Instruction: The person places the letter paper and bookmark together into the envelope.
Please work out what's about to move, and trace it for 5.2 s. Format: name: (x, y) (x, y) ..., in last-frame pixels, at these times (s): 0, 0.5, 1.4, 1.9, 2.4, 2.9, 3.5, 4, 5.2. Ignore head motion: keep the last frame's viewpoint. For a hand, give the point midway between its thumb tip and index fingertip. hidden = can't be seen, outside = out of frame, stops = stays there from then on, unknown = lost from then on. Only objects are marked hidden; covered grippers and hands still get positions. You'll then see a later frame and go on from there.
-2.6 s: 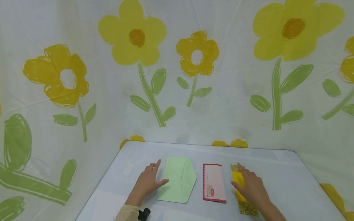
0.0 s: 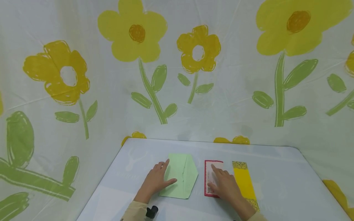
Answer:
left hand: (171, 171) (173, 171) (177, 173) (178, 173) (179, 173) (180, 173) (180, 174) (180, 174) (183, 173)
right hand: (209, 177) (204, 177) (198, 178) (196, 178) (194, 178) stops

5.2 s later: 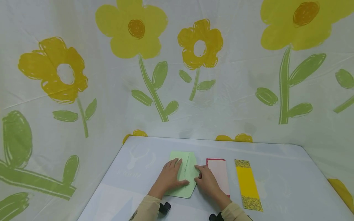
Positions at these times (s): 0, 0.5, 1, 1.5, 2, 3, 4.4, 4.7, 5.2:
left hand: (184, 171) (186, 172) (188, 174) (187, 174) (186, 173) (183, 179) (183, 178) unknown
right hand: (194, 174) (195, 174) (195, 174) (195, 174) (195, 174) (196, 173) (198, 172) (201, 168) (208, 169)

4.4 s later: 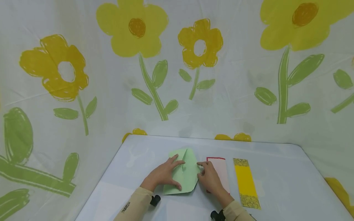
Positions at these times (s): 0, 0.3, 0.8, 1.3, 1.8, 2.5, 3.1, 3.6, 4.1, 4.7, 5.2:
right hand: (197, 170) (200, 167) (207, 168) (213, 168) (219, 169) (222, 170) (222, 171) (221, 170) (222, 170) (223, 168) (222, 166)

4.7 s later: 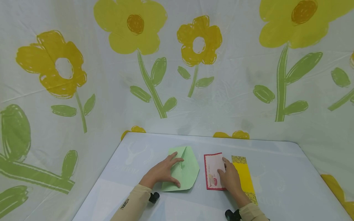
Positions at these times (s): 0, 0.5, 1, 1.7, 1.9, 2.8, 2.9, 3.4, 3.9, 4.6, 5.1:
red-bordered letter paper: (214, 171) (214, 170) (214, 169) (214, 167) (213, 166) (209, 165) (208, 166) (204, 165) (200, 166) (197, 166) (194, 166)

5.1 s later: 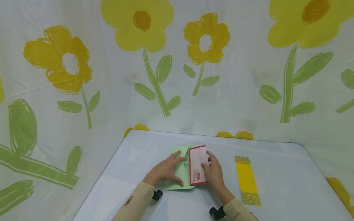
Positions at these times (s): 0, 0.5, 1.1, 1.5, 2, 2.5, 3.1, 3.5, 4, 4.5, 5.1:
red-bordered letter paper: (199, 165) (196, 166) (193, 167) (192, 167) (192, 167) (190, 167) (190, 167) (189, 166) (188, 165) stops
right hand: (204, 158) (201, 159) (197, 161) (196, 161) (199, 162) (195, 162) (196, 161) (194, 161) (191, 161) stops

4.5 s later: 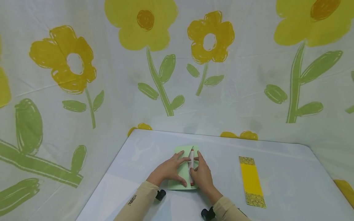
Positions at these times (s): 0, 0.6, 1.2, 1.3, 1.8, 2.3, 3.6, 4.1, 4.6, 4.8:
light green envelope: (184, 168) (184, 168) (184, 168) (183, 168) (184, 168) (185, 168) (187, 168) (190, 169) (192, 168) (193, 169)
right hand: (194, 161) (192, 161) (191, 160) (191, 160) (193, 160) (197, 160) (212, 160) (218, 161) (223, 162) (225, 162)

